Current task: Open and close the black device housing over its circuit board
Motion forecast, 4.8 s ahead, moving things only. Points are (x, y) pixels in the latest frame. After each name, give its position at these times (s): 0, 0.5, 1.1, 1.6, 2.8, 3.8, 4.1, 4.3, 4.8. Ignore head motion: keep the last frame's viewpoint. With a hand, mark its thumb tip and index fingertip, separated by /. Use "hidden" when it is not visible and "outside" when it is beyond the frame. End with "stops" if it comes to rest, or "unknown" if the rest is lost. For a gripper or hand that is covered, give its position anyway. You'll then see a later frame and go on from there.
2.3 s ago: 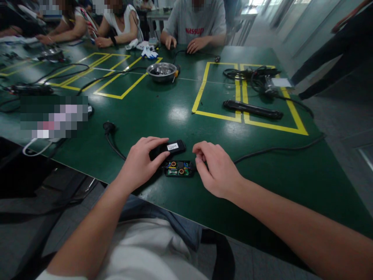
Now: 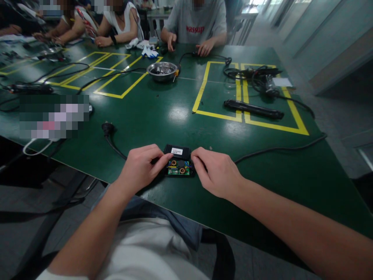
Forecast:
black housing cover with white label: (177, 152) (177, 152) (180, 166) (179, 166) (179, 166) (178, 165) (177, 160) (175, 156) (176, 156)
corded black housing base with circuit board: (179, 169) (180, 170) (180, 172) (179, 172) (179, 172) (178, 170) (177, 165) (175, 161) (176, 161)
left hand: (170, 154)/(161, 165) (170, 154)/(178, 149) (173, 170)/(181, 165) (175, 172)/(178, 168) (175, 172)/(180, 158) (176, 170)/(181, 160) (173, 165)/(179, 155) (171, 162)/(177, 151) (169, 162)/(177, 151)
right hand: (193, 159)/(190, 163) (193, 159)/(190, 162) (199, 154)/(191, 152) (198, 155)/(190, 155) (192, 159)/(190, 162) (180, 169)/(185, 163) (178, 163)/(183, 159) (177, 160)/(182, 156) (182, 167)/(182, 156)

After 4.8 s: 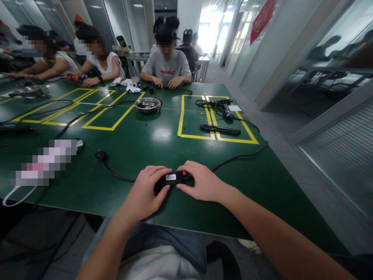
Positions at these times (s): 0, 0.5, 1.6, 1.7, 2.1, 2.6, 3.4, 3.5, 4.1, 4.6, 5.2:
black housing cover with white label: (171, 177) (170, 179) (162, 165) (163, 166) (168, 168) (168, 168) (168, 168) (168, 168) (160, 167) (165, 167) (171, 178)
left hand: (166, 183)/(172, 173) (167, 184)/(172, 174) (157, 172)/(159, 169) (158, 171)/(161, 168) (159, 177)/(164, 177) (156, 180)/(158, 184) (156, 180)/(159, 183) (155, 178)/(162, 176) (154, 172)/(155, 165) (157, 174)/(158, 167) (164, 184)/(168, 176)
right hand: (177, 186)/(176, 176) (178, 187)/(177, 178) (183, 184)/(185, 178) (184, 184)/(185, 179) (184, 182)/(183, 181) (184, 177)/(184, 180) (185, 178)/(186, 181) (185, 178)/(186, 181) (186, 181)/(185, 180) (189, 183)/(183, 174) (180, 186)/(179, 177)

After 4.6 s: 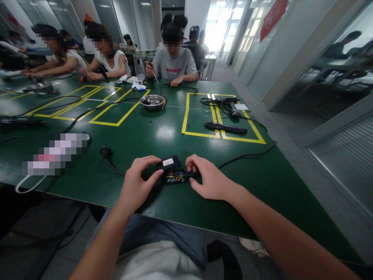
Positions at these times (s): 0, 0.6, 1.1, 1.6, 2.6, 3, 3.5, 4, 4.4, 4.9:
black housing cover with white label: (168, 163) (174, 174) (174, 175) (175, 175) (170, 165) stops
left hand: (161, 169)/(162, 162) (167, 179)/(171, 172) (166, 180)/(171, 170) (167, 181)/(171, 172) (162, 177)/(163, 180) (159, 175)/(161, 180) (160, 177)/(161, 182) (161, 177)/(162, 182) (158, 169)/(167, 164) (163, 171)/(165, 163)
right hand: (192, 180)/(186, 171) (183, 182)/(181, 173) (182, 182)/(182, 174) (182, 182)/(182, 174) (187, 178)/(186, 177) (188, 172)/(188, 176) (189, 172)/(189, 177) (189, 174)/(188, 177) (189, 174)/(188, 176) (192, 179)/(184, 169)

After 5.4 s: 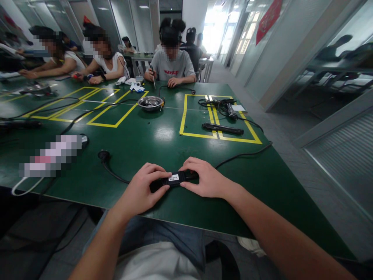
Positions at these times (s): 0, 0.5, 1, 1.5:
black housing cover with white label: (174, 177) (166, 165) (169, 167) (169, 167)
left hand: (168, 184)/(173, 177) (159, 172)/(158, 168) (163, 176)/(161, 183) (163, 173)/(159, 181)
right hand: (181, 184)/(180, 177) (184, 182)/(183, 173) (185, 180)/(184, 179) (186, 173)/(185, 178)

